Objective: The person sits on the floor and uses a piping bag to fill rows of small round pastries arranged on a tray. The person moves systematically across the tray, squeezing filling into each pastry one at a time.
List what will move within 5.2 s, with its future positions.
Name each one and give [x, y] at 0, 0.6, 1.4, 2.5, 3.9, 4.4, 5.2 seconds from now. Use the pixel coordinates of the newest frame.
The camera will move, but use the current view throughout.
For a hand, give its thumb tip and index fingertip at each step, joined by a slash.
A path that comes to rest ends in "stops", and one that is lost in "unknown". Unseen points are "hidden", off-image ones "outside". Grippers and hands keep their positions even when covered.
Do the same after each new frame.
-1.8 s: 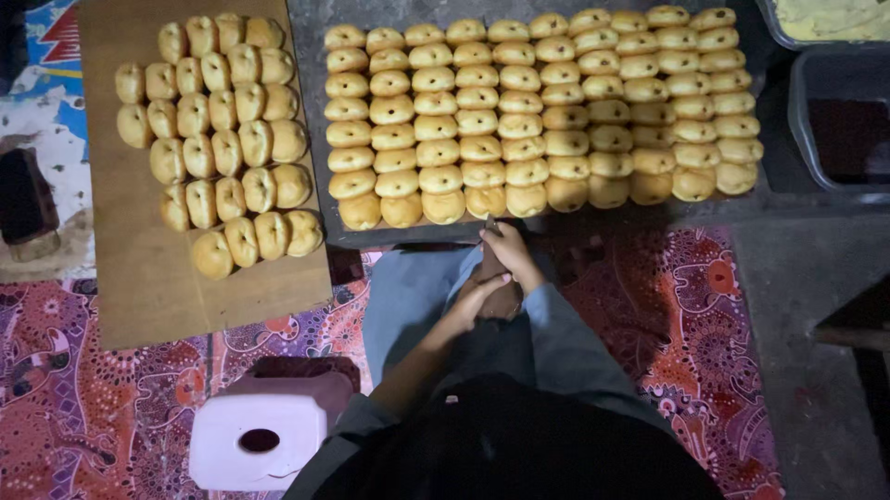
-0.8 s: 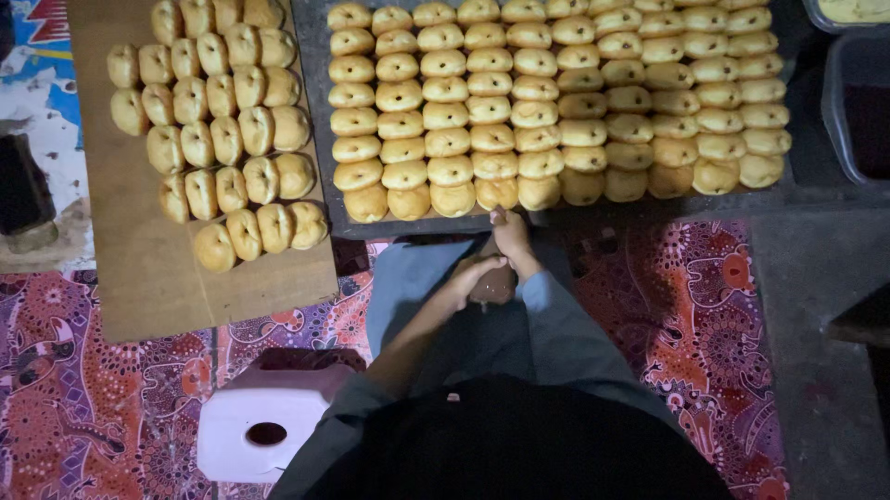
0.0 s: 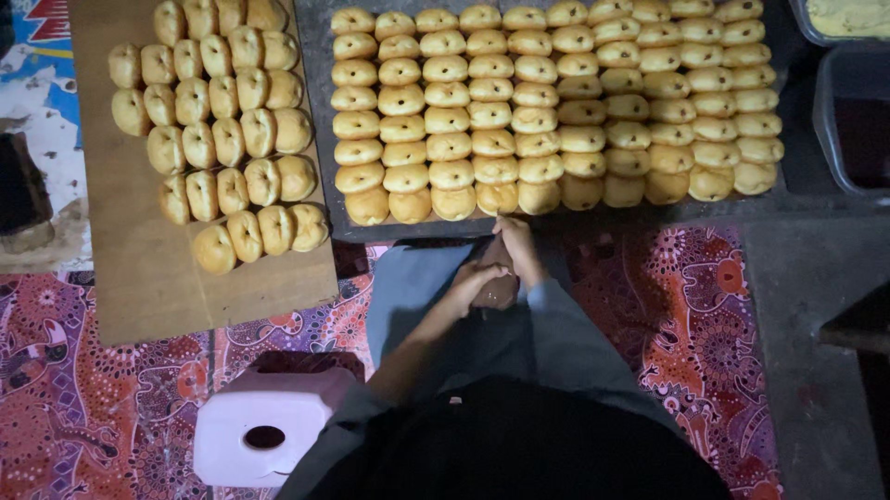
piping bag of chocolate filling: [496, 275] [509, 250] [510, 240] [524, 240] [531, 203] [536, 216] [583, 242]
left hand: [503, 271]/[504, 269] [513, 243]/[516, 238] [508, 227]/[515, 228] [521, 231]/[528, 227] [524, 184]/[541, 187] [535, 214]/[537, 208] [591, 241]/[592, 234]
right hand: [498, 215]/[494, 228] [495, 196]/[503, 199] [494, 186]/[501, 193] [502, 191]/[516, 169] [499, 155]/[513, 162] [505, 170]/[505, 171] [544, 196]/[545, 201]

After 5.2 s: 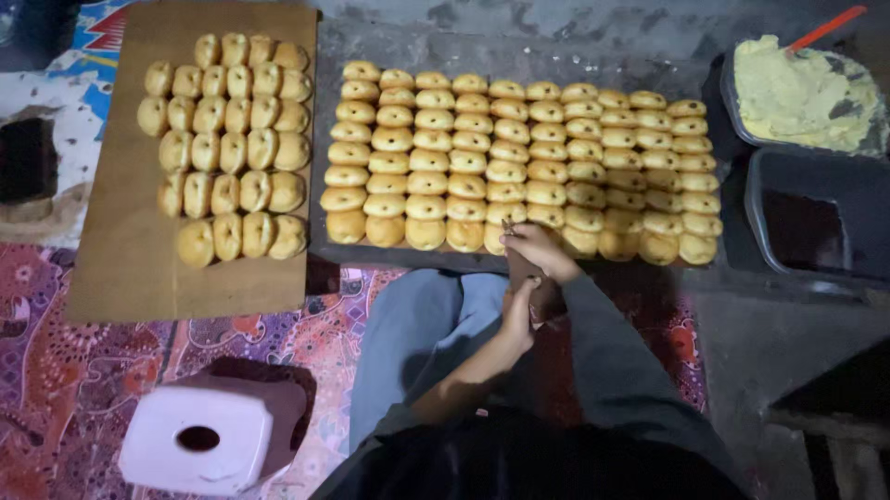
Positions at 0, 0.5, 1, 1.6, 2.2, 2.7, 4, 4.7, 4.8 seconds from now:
piping bag of chocolate filling: [531, 283] [508, 225] [503, 228] stops
left hand: [535, 280]/[538, 276] [498, 211]/[512, 211] [490, 208]/[514, 204] [489, 209]/[514, 206] [497, 207]/[506, 204] [492, 206]/[506, 204] stops
right hand: [501, 240]/[502, 246] [473, 188]/[484, 190] [471, 197]/[479, 196] [477, 193]/[484, 197] [479, 190]/[487, 194] [474, 190]/[487, 192] [474, 197]/[477, 187] [473, 195]/[484, 199] [475, 196]/[488, 201]

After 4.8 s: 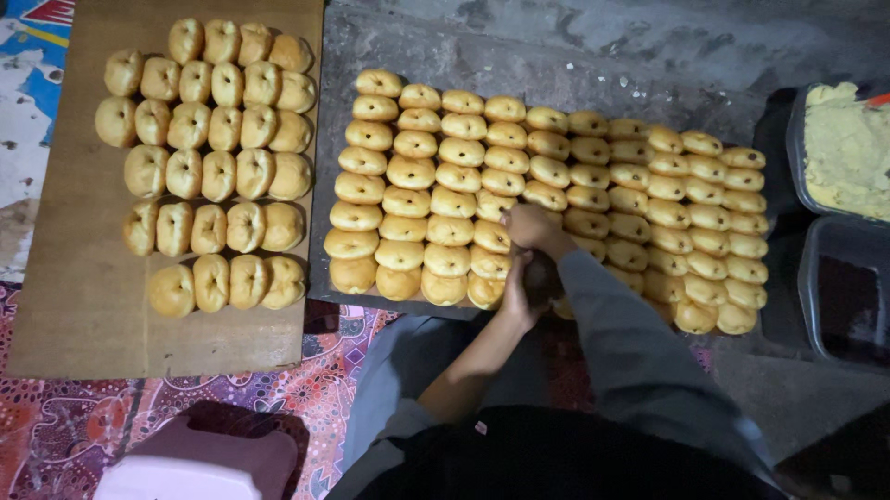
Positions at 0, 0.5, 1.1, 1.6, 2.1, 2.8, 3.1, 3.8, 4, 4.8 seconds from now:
piping bag of chocolate filling: [537, 272] [542, 268] [543, 252] [541, 254] [540, 254] [552, 238] [553, 234] [547, 234] [550, 232] [555, 230]
left hand: [528, 255]/[544, 254] [534, 260]/[541, 251] [543, 241]/[562, 239] [530, 234]/[544, 234] [528, 236]/[540, 234] [546, 224]/[551, 217] [544, 220]/[553, 217] [534, 212]/[545, 207] [539, 215]/[549, 208] [546, 217]/[550, 208]
right hand: [503, 220]/[515, 226] [515, 219]/[523, 222] [510, 211]/[517, 213] [511, 200]/[519, 204] [518, 201]/[522, 209] [520, 181]/[531, 186] stops

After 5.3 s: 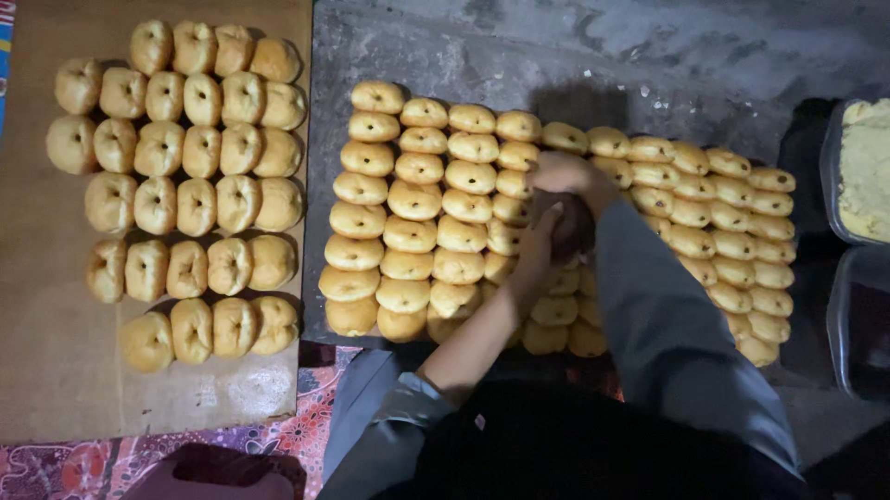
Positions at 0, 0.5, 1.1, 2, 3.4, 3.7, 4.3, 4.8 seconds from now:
piping bag of chocolate filling: [565, 222] [563, 218] [562, 217] [561, 216] [560, 187] [558, 186] [559, 195] [555, 242]
left hand: [556, 205]/[568, 203] [557, 211]/[564, 203] [559, 212]/[566, 208] [560, 208]/[564, 207] [552, 170]/[564, 170] [574, 191]/[563, 159] [556, 189]/[558, 179] [557, 241]/[559, 219]
right hand: [530, 180]/[533, 173] [526, 178]/[536, 175] [526, 179]/[533, 176] [527, 166]/[537, 170] [523, 154]/[535, 156] [526, 142]/[538, 143] [527, 149]/[531, 169] [522, 177]/[522, 177]

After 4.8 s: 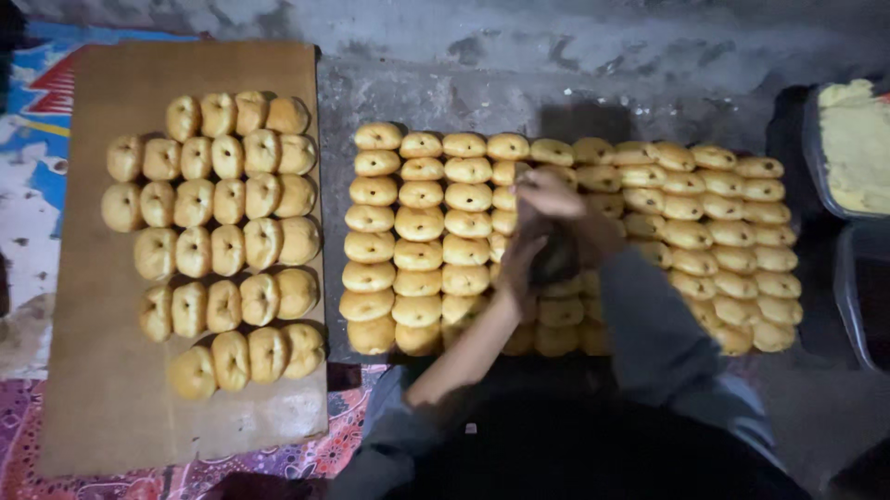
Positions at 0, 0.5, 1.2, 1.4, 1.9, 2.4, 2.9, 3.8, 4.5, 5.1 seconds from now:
piping bag of chocolate filling: [548, 244] [499, 387] [481, 399] [481, 396] [478, 394] [477, 393] [489, 406] [493, 369] [492, 366] [511, 370]
left hand: [544, 241]/[545, 221] [512, 399]/[508, 382] [487, 399]/[487, 389] [484, 406]/[486, 390] [479, 397]/[479, 386] [479, 400]/[482, 391] [493, 410]/[489, 386] [491, 370]/[501, 358] [488, 364]/[496, 359] [507, 373]/[510, 357]
right hand: [511, 190]/[513, 190] [479, 327]/[475, 322] [468, 339]/[468, 342] [466, 333]/[466, 336] [469, 320]/[465, 324] [476, 317]/[470, 326] [476, 350]/[484, 343] [468, 304]/[477, 304] [482, 290]/[488, 299] [486, 316]/[494, 310]

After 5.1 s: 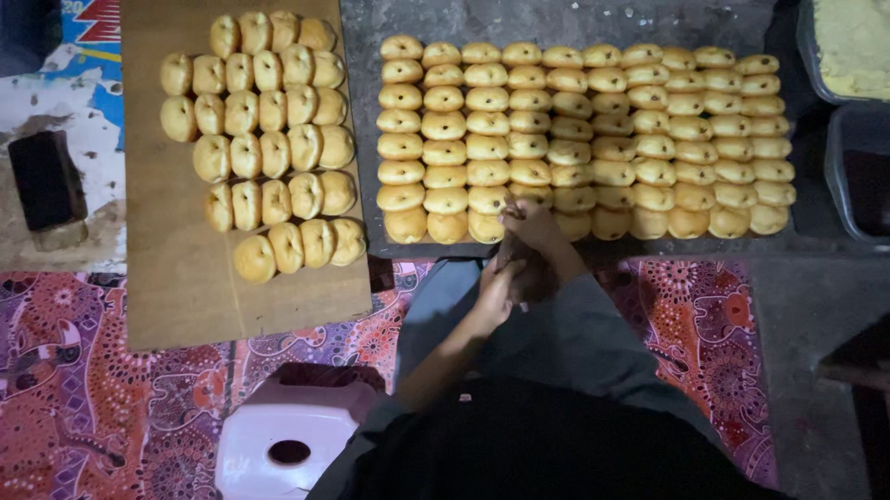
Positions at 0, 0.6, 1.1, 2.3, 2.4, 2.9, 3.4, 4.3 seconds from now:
piping bag of chocolate filling: [523, 265] [529, 234] [525, 233] [537, 207] [536, 207] [532, 209] [532, 210] [545, 205]
left hand: [520, 265]/[522, 253] [525, 222]/[526, 211] [514, 221]/[518, 215] [528, 193]/[537, 183] [527, 195]/[536, 186] [515, 193]/[529, 187] [518, 195]/[529, 192] [534, 196]/[537, 184]
right hand: [500, 219]/[507, 216] [492, 199]/[499, 198] [490, 189]/[498, 193] [498, 176]/[508, 178] [498, 178]/[507, 180] [496, 174]/[503, 177] [495, 171]/[505, 174] [504, 183]/[509, 182]

